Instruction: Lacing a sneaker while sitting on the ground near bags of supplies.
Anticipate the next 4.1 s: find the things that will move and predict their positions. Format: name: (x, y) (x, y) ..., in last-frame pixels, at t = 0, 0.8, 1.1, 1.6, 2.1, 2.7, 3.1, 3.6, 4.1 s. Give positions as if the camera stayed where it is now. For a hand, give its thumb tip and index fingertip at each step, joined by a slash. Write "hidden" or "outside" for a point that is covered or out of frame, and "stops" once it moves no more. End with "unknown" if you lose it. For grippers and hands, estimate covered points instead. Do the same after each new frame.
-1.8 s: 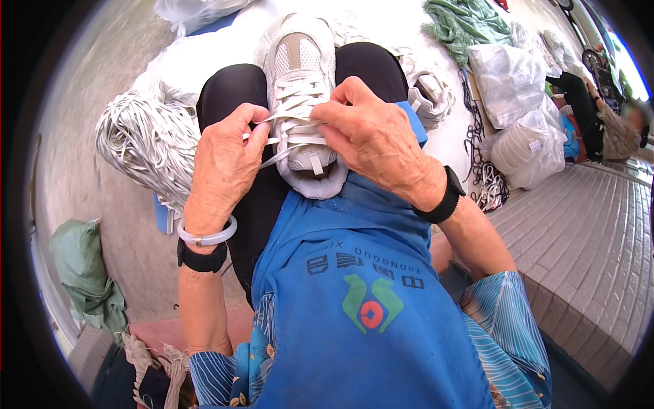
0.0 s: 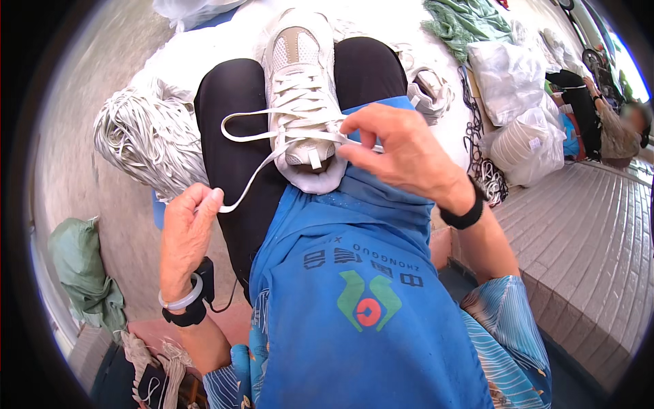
white flat shoelace: (296, 127) (296, 128) (297, 128) (298, 129) (298, 130) (299, 133) stops
left hand: (218, 192)/(213, 212) (190, 164)/(190, 176) (251, 177)/(253, 173) (253, 178)/(251, 174) (254, 169)/(249, 161) (268, 155)/(255, 178) (292, 175)/(299, 194) (300, 166)/(312, 190) (264, 166)/(262, 184)
right hand: (349, 146)/(353, 133) (341, 148)/(350, 136) (358, 135)/(356, 129) (353, 149)/(353, 150) (348, 162)/(350, 164) (355, 160)/(356, 164) (337, 219)/(325, 215) (312, 196)/(306, 145) (365, 171)/(361, 168)

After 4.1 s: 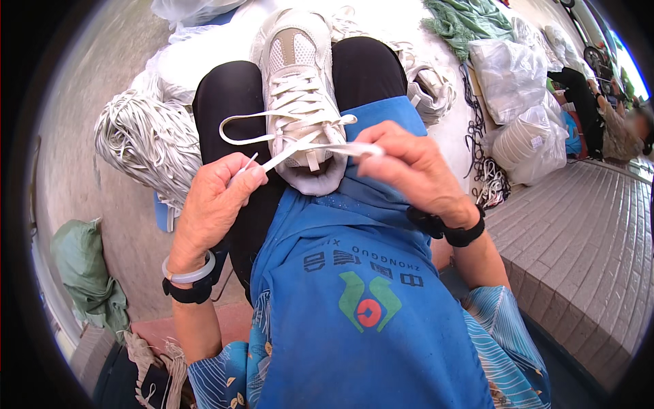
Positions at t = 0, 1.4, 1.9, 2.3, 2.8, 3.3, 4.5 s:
white flat shoelace: (298, 137) (298, 121) (294, 122) (297, 123) (295, 124) (295, 131) (298, 125)
left hand: (262, 168)/(261, 186) (264, 137)/(265, 124) (259, 125)/(255, 125) (260, 128)/(255, 129) (258, 130)/(254, 129) (256, 141)/(251, 141) (249, 157)/(249, 149)
right hand: (364, 171)/(360, 169) (333, 158)/(327, 135) (332, 144)/(325, 126) (332, 143)/(328, 131) (326, 141)/(327, 132) (348, 144)/(345, 134) (364, 117)/(360, 104)

